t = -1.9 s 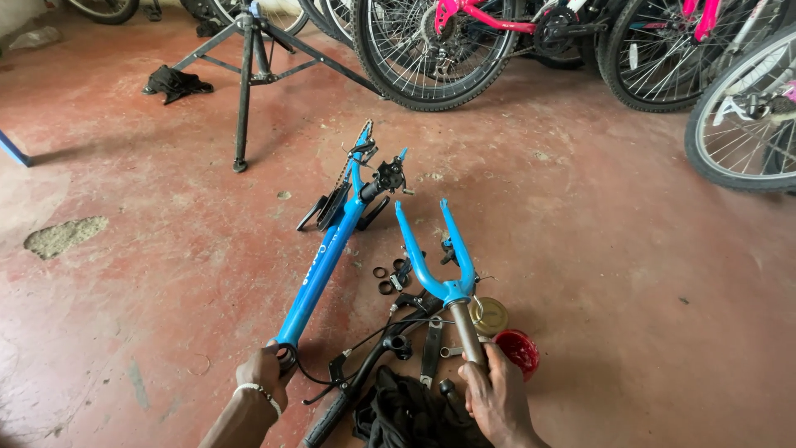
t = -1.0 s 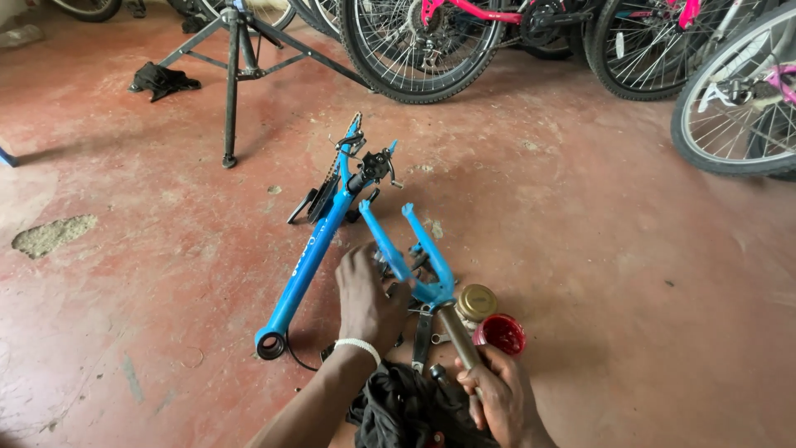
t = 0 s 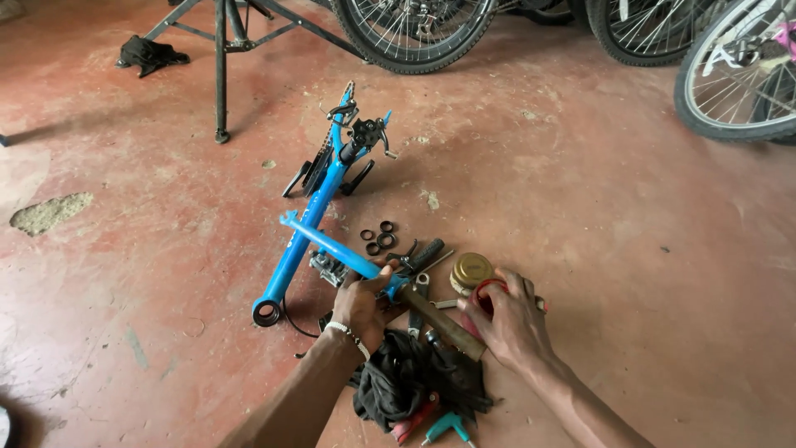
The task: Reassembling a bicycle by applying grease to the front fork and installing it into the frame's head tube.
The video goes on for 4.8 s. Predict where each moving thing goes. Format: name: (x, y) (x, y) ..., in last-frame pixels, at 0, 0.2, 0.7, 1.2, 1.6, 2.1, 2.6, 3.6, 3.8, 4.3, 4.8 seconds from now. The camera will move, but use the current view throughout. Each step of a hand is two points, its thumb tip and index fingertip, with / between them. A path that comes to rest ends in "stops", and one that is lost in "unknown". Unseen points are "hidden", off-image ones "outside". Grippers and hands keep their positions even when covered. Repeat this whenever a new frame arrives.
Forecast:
blue bicycle fork: (393, 285) (393, 291) (409, 300) (405, 295) (392, 281) (391, 274) (392, 274) (399, 277) (399, 274) (404, 265) (406, 275)
red grease jar: (488, 305) (485, 312) (475, 287) (473, 261) (467, 264) (467, 252) stops
left hand: (386, 266)/(379, 261) (390, 270)/(384, 262) (416, 287)/(408, 273) (409, 282)/(402, 266) (385, 268)/(383, 256) (381, 267)/(381, 254) (385, 270)/(384, 257) (399, 266)/(388, 257) (400, 267)/(393, 257) (403, 255)/(395, 254) (397, 260)/(409, 264)
right hand: (463, 306)/(481, 297) (472, 328)/(485, 305) (467, 297)/(476, 287) (463, 267)/(480, 257) (454, 271)/(467, 263) (436, 280)/(418, 271) (422, 297)/(407, 280) (422, 296)/(424, 276) (425, 301)/(425, 279) (443, 297)/(424, 284) (454, 285)/(437, 273)

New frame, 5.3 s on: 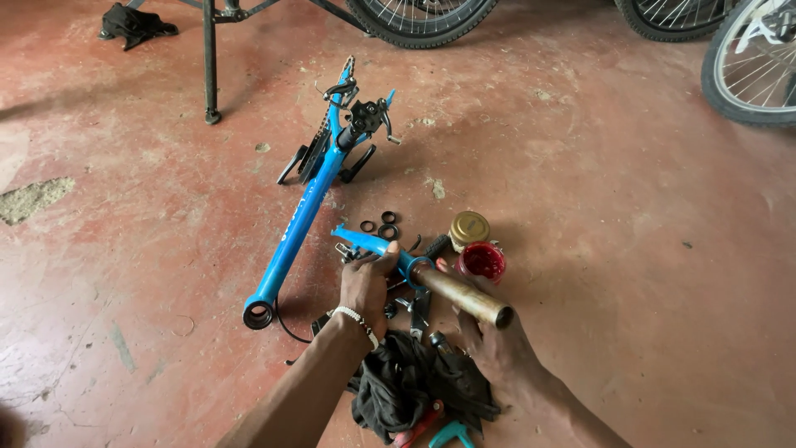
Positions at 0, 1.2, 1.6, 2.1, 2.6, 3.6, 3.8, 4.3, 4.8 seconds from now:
left hand: (392, 245)/(400, 257) (395, 257)/(403, 260) (391, 254)/(405, 255) (373, 253)/(391, 252) (374, 250)/(388, 251) (367, 256)/(377, 258) (376, 261)/(389, 263) (378, 259)/(392, 261) (383, 254)/(390, 255)
right hand: (459, 312)/(454, 273) (424, 324)/(430, 282) (409, 328)/(440, 266) (424, 338)/(432, 282) (410, 336)/(419, 271) (441, 339)/(445, 290) (427, 306)/(415, 275) (418, 327)/(424, 283) (404, 414)/(396, 380)

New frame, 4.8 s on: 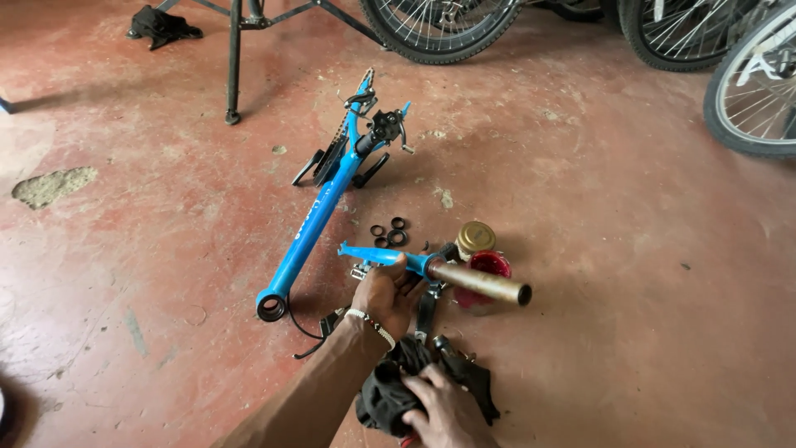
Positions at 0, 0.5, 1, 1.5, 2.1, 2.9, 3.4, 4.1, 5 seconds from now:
blue bicycle fork: (422, 264) (412, 282) (418, 285) (403, 317) (382, 323) (342, 348) (315, 365) (251, 313) (262, 290)
blue bicycle frame: (331, 195) (331, 195) (331, 195) (331, 195) (339, 184) (373, 175) (367, 172) stops
black handlebar with brake levers: (444, 254) (444, 254) (444, 254) (444, 254) (444, 254) (444, 254) (444, 254) (444, 254) (406, 338)
left hand: (400, 257)/(406, 259) (396, 262)/(406, 259) (413, 265)/(422, 271) (408, 299)/(413, 310) (386, 346)/(391, 339) unknown
right hand: (412, 416)/(405, 383) (458, 356)/(448, 364) (459, 268)/(446, 284) (439, 197)/(425, 204) (310, 224)/(314, 228) (363, 169)/(374, 182) (370, 159)/(374, 177) (402, 181)/(389, 197) (407, 316)/(401, 328)

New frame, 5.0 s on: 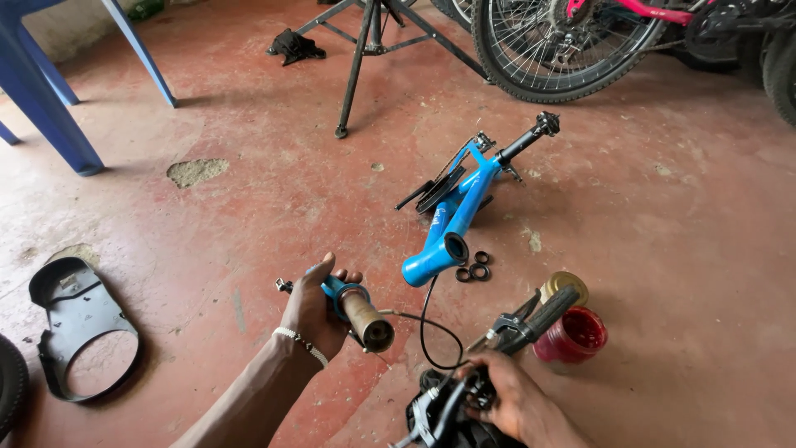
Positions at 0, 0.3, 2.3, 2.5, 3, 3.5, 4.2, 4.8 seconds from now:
blue bicycle fork: (348, 299) (344, 295) (366, 326) (360, 335) (355, 324) (345, 321) (351, 316) (365, 312)
blue bicycle frame: (460, 205) (460, 205) (460, 205) (460, 205) (453, 235) (459, 232) (506, 241) (499, 235)
black handlebar with brake levers: (470, 377) (535, 381) (540, 437) stops
left hand: (326, 256)/(335, 270) (318, 260)/(339, 271) (352, 300)/(359, 298) (348, 310)/(350, 304) (346, 298)/(348, 301) (336, 297)/(336, 299) (344, 292)/(340, 294) (362, 284)/(358, 291)
right hand: (476, 354)/(468, 365) (553, 323)/(515, 334) unknown

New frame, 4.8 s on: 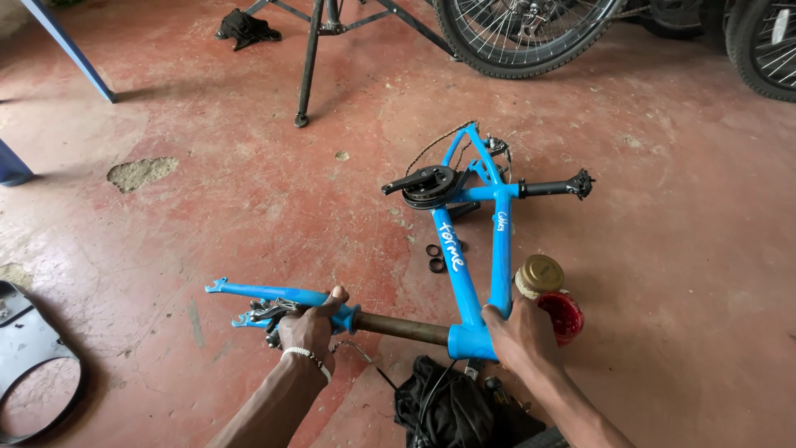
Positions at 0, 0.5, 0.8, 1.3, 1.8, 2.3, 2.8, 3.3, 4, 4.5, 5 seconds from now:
blue bicycle fork: (340, 319) (362, 318) (370, 324) (385, 298) (369, 293) (358, 299) (359, 283) (369, 271) (355, 282) (364, 302) (358, 289)
blue bicycle frame: (475, 227) (477, 215) (475, 199) (458, 167) (426, 147) (419, 162) (417, 153) (433, 153) (406, 169) (408, 184) (398, 177)
left hand: (334, 290)/(331, 297) (358, 284)/(360, 294) (362, 290)/(368, 302) (358, 268)/(372, 286) (341, 274)/(364, 283) (335, 292)/(328, 294) (391, 286)/(361, 280) (397, 269)/(372, 282) (381, 277)/(360, 278) (396, 289)/(370, 284) (384, 278)/(357, 277)
right hand: (491, 310)/(500, 312) (496, 290)/(509, 314) (501, 262)/(522, 283) (452, 166)/(468, 170) (364, 195)/(396, 180) (340, 211)/(372, 207) (330, 186)/(360, 175) (372, 188)/(392, 177) (316, 226)/(350, 209) (314, 253)/(351, 224) (318, 253)/(343, 223)

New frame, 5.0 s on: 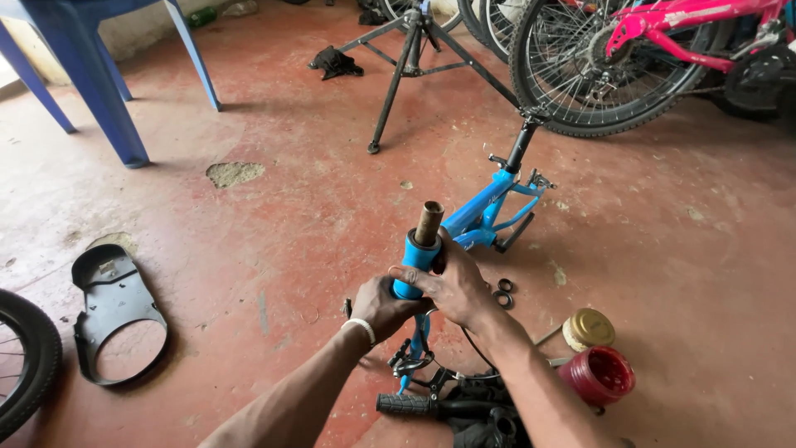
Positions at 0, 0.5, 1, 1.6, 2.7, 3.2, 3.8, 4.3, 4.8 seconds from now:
blue bicycle fork: (414, 311) (429, 300) (430, 313) (434, 306) (436, 310) (438, 317) (439, 302) stops
blue bicycle frame: (473, 214) (472, 199) (480, 202) (485, 203) (474, 212) stops
left hand: (439, 305)/(412, 300) (447, 294)/(424, 290) (439, 284)/(405, 251) (454, 267)/(407, 236) (449, 264)/(421, 274) (471, 257)/(411, 221) (452, 247)/(429, 253) (447, 246)/(430, 258) (447, 251)/(426, 259)
right hand: (393, 270)/(415, 248) (403, 258)/(423, 228) (402, 256)/(426, 228) (499, 214)/(480, 225) (508, 320)/(505, 323) (513, 318)/(511, 316) (507, 320)/(514, 321) (481, 305)/(482, 300) (492, 312)/(500, 314)

